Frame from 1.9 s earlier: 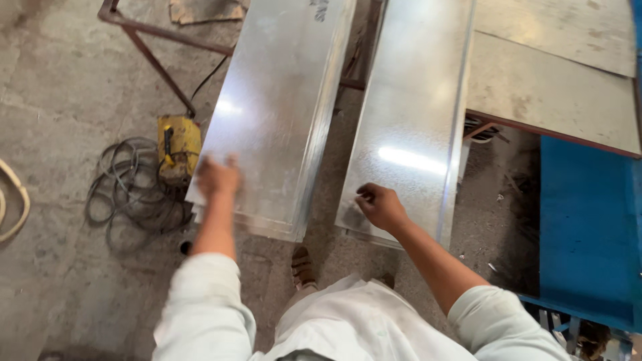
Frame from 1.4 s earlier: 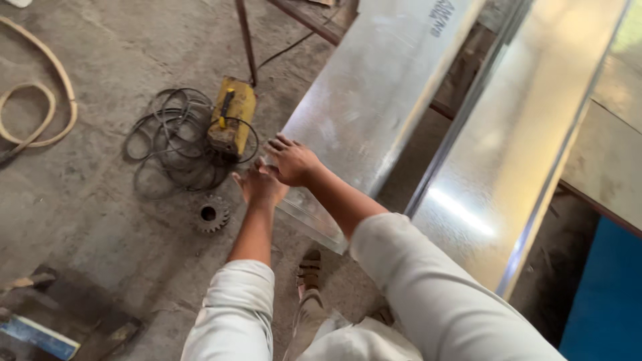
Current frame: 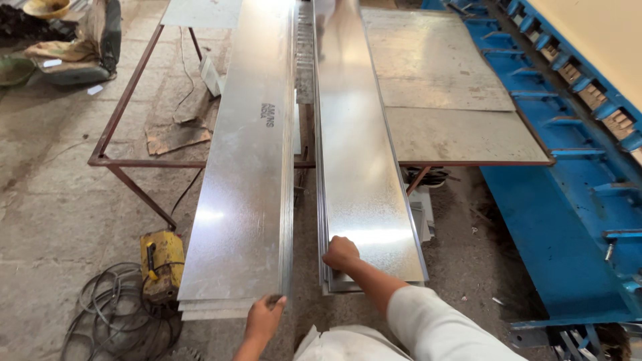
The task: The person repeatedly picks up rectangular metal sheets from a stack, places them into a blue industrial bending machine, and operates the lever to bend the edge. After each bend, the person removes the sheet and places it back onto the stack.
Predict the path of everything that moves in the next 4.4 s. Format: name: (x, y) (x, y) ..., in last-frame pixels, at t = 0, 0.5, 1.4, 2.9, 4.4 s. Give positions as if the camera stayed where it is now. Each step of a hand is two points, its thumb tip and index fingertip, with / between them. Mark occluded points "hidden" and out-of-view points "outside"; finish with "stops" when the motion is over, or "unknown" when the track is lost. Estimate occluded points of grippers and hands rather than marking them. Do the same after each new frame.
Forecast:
long galvanized metal sheet: (357, 135) (383, 118) (454, 121) (544, 153) (575, 167)
left hand: (283, 299)/(279, 297) (355, 284)/(355, 286) (437, 238)/(428, 250) (543, 235)/(533, 233) (579, 243)/(570, 240)
right hand: (329, 255)/(334, 254) (385, 236)/(398, 239) (506, 231)/(502, 233) outside/(641, 260) outside

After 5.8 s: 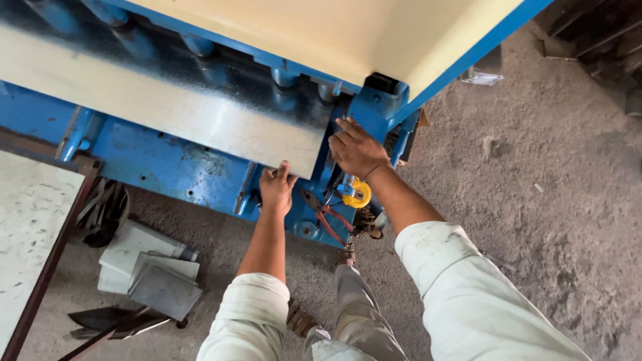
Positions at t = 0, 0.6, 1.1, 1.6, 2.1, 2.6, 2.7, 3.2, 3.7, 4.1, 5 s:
long galvanized metal sheet: (166, 90) (150, 90) (157, 86) (181, 91) (179, 84) (178, 85) (178, 86) (183, 89) (153, 83) (86, 125) outside
left hand: (285, 162)/(283, 164) (285, 162)/(284, 166) (285, 162)/(284, 164) (285, 160)/(284, 162) (291, 158)/(289, 158) (290, 158)/(290, 160) (290, 158)/(289, 160) (288, 158)/(288, 158) (288, 160)/(287, 164) (280, 176)/(280, 175) outside
right hand: (332, 148)/(333, 140) (331, 149)/(338, 148) (332, 148)/(338, 148) (335, 146)/(341, 143) (338, 144)/(344, 143) (338, 142)/(345, 142) (338, 143)/(345, 142) (337, 143)/(344, 141) (334, 147)/(339, 145) (322, 152)/(325, 126) (156, 359)/outside

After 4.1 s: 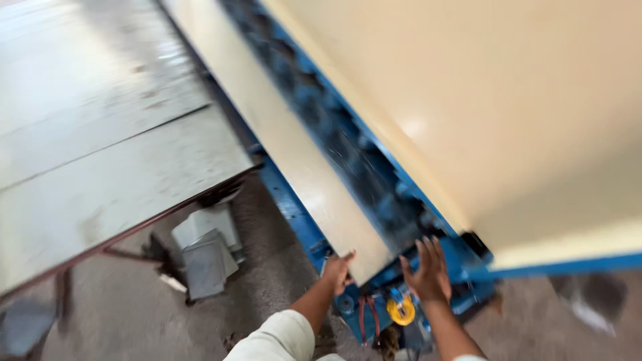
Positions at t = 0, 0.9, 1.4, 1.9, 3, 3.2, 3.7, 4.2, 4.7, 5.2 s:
long galvanized metal sheet: (286, 140) outside outside outside outside outside stops
long galvanized metal sheet with printed logo: hidden (86, 220) (86, 220) (86, 220) (86, 220) (86, 220) (86, 220) (59, 269) (53, 240) (147, 191)
left hand: (352, 252)/(351, 253) outside outside outside outside outside outside outside outside outside
right hand: (403, 257)/(418, 240) (178, 309)/(175, 327) outside outside outside outside outside outside outside (207, 296)/(221, 300)

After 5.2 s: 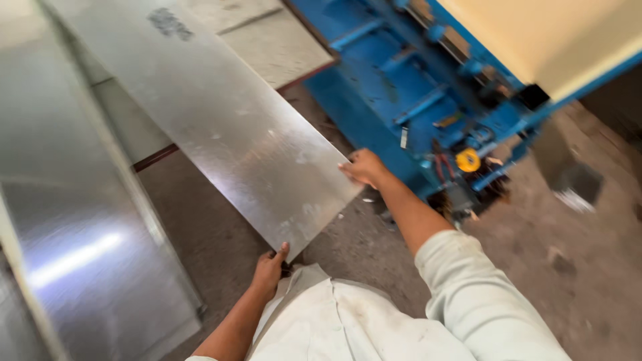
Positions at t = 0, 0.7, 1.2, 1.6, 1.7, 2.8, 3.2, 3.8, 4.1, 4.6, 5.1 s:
long galvanized metal sheet with printed logo: (221, 105) (271, 88) (303, 87) (342, 84) (345, 82) (359, 72) (363, 74) (369, 73) (369, 71) (372, 87) (386, 88)
left hand: (286, 243)/(287, 259) (366, 191)/(360, 207) (382, 173)/(377, 180) (420, 154)/(417, 154) (425, 154)/(422, 154) (439, 121)/(435, 127) (444, 122)/(435, 127) (446, 126)/(439, 130) (448, 124)/(440, 127) (451, 143)/(442, 150) (465, 138)/(455, 146)
right hand: (338, 166)/(346, 172) (405, 131)/(415, 123) (468, 130)/(469, 123) (494, 111)/(504, 101) (490, 112)/(499, 100) (497, 108)/(501, 110) (502, 108)/(506, 111) (503, 109)/(507, 112) (503, 110)/(506, 111) (501, 116)/(506, 120) (493, 123)/(502, 129)

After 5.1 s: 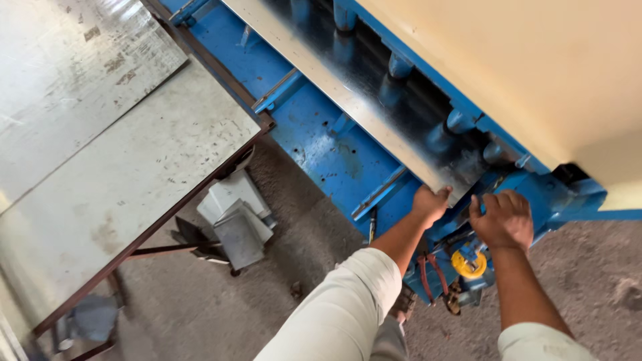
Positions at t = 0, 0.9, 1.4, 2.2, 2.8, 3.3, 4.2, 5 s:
long galvanized metal sheet with printed logo: (361, 90) (351, 67) (410, 102) (370, 75) (367, 85) (390, 90) (412, 105) (408, 104)
left hand: (450, 186)/(439, 192) (440, 186)/(435, 191) (442, 182)/(428, 188) (444, 188)/(432, 193) (445, 201)/(431, 204) (445, 188)/(440, 192) (445, 193)/(435, 200) (447, 190)/(440, 194)
right hand: (473, 197)/(487, 204) (490, 179)/(502, 184) (499, 182)/(508, 185) (493, 196)/(501, 193) (496, 193)/(504, 191) (504, 197)/(509, 197) (514, 192)/(520, 193) (516, 192)/(519, 192)

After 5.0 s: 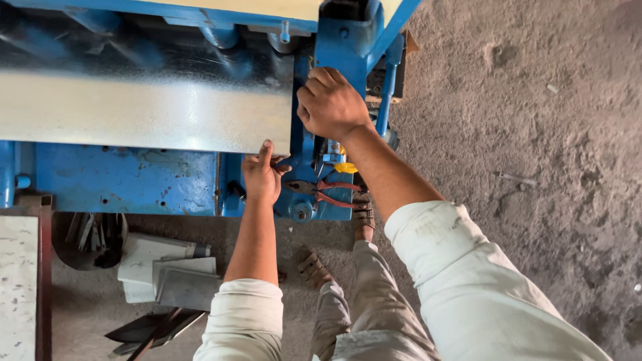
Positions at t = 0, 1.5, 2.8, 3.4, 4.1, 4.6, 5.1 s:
long galvanized metal sheet with printed logo: (145, 100) (131, 94) (146, 91) (90, 101) outside outside outside
left hand: (267, 142)/(271, 148) (266, 140)/(270, 141) (268, 140)/(273, 142) (271, 147)/(273, 150) (224, 333)/(219, 314) outside outside
right hand: (303, 101)/(307, 99) (307, 98)/(310, 93) (306, 101)/(311, 94) (302, 109)/(312, 102) (287, 128)/(295, 120) (216, 347)/(219, 359) outside

